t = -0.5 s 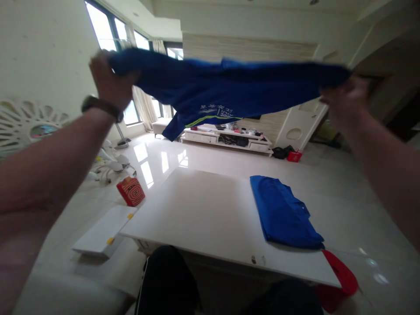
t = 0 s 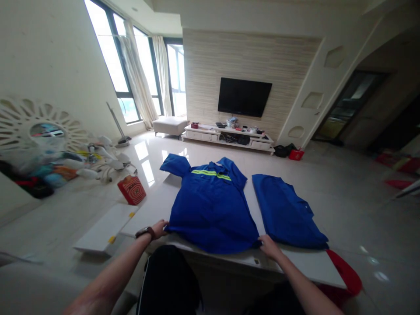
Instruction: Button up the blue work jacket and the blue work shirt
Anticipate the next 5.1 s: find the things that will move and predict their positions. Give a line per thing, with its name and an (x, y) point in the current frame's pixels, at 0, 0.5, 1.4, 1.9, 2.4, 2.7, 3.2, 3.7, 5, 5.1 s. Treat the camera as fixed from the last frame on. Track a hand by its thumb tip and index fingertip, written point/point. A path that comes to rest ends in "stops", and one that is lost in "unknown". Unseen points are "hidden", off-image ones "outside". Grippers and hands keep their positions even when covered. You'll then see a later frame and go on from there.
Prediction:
blue work jacket with reflective stripes: (211, 203) (212, 214) (212, 201) (211, 196) (213, 203) (215, 198) (217, 200) stops
left hand: (167, 232)/(170, 227) (170, 237)/(174, 234) (194, 219)/(197, 208) (195, 214)/(197, 204) (221, 217)/(222, 215) (225, 216)/(223, 220) (228, 218)/(226, 232) (227, 215)/(226, 219) (227, 219)/(224, 220) (226, 219)/(224, 221)
right hand: (262, 245)/(256, 240) (249, 262)/(248, 250) (239, 235)/(239, 221) (239, 227)/(238, 215) (220, 247)/(219, 234) (220, 238)/(218, 236) (223, 222)/(223, 226) (227, 216)/(229, 219) stops

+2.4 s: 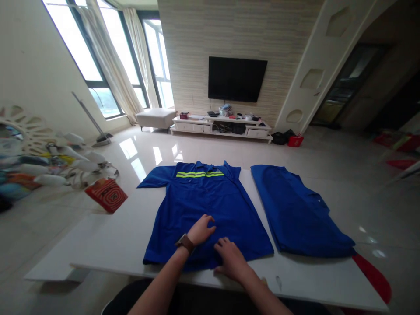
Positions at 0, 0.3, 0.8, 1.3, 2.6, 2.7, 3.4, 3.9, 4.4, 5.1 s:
left hand: (215, 223)/(216, 219) (221, 223)/(218, 227) (224, 227)/(222, 246) (222, 221)/(221, 227) (222, 226)/(219, 229) (222, 226)/(219, 230) (223, 229)/(220, 237) (207, 248)/(200, 248) (185, 246)/(188, 247) (169, 249)/(175, 242)
right hand: (216, 265)/(213, 245) (215, 253)/(212, 249) (218, 230)/(218, 236) (223, 222)/(225, 226) (223, 221)/(224, 225) (224, 221)/(224, 225) (223, 223)/(223, 228) (223, 222)/(225, 232) (228, 244)/(227, 243) (227, 252)/(228, 247)

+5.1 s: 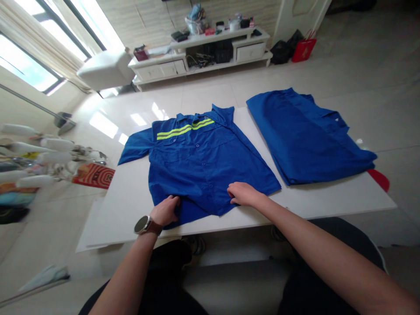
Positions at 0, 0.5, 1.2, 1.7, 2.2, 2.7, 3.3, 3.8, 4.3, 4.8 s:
left hand: (173, 215)/(178, 207) (166, 220)/(171, 215) (175, 204)/(176, 205) (206, 204)/(205, 200) (207, 202)/(205, 201) (211, 200)/(214, 198) (218, 195)/(209, 194) (211, 193)/(213, 190) (213, 192)/(215, 191) (214, 194)/(216, 195)
right hand: (232, 203)/(232, 198) (231, 200)/(231, 199) (232, 199)/(231, 199) (226, 212)/(221, 202) (222, 204)/(222, 209) (224, 191)/(219, 193) (216, 188)/(216, 190) (217, 190)/(218, 192) (217, 188)/(218, 189) (218, 189)/(220, 188)

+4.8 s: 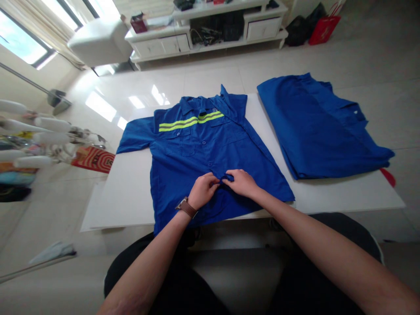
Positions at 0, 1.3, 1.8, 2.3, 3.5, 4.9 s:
left hand: (218, 185)/(220, 186) (218, 183)/(220, 178) (219, 183)/(217, 180) (223, 187)/(220, 182) (223, 193)/(220, 191) (205, 216)/(198, 212)
right hand: (223, 180)/(224, 179) (222, 180)/(217, 179) (221, 178)/(218, 179) (221, 181)/(217, 181) (225, 183)/(222, 185) (238, 186)/(239, 185)

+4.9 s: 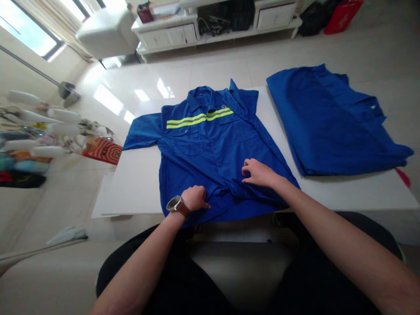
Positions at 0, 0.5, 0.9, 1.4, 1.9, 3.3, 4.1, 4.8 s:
left hand: (209, 208)/(203, 204) (208, 196)/(206, 198) (217, 182)/(217, 178) (217, 179)/(217, 178) (224, 175)/(219, 173) (221, 172)/(223, 171) (224, 173)/(229, 172) (224, 174)/(230, 172)
right hand: (243, 180)/(244, 179) (255, 219)/(250, 218) (237, 181)/(237, 181) (227, 187)/(225, 184) (235, 174)/(228, 171) (228, 172)/(227, 173) stops

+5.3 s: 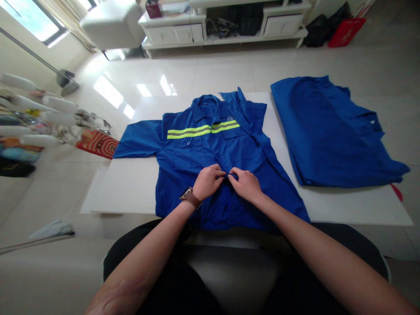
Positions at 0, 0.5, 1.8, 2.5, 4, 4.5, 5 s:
left hand: (223, 177)/(229, 176) (223, 177)/(228, 176) (225, 177)/(227, 170) (223, 180)/(226, 172) (226, 180)/(225, 182) (223, 179)/(220, 175) (220, 177)/(221, 176)
right hand: (229, 175)/(229, 177) (230, 174)/(228, 176) (229, 175)/(227, 177) (231, 171)/(230, 176) (225, 183)/(226, 180) (227, 175)/(226, 178) (227, 174)/(224, 175)

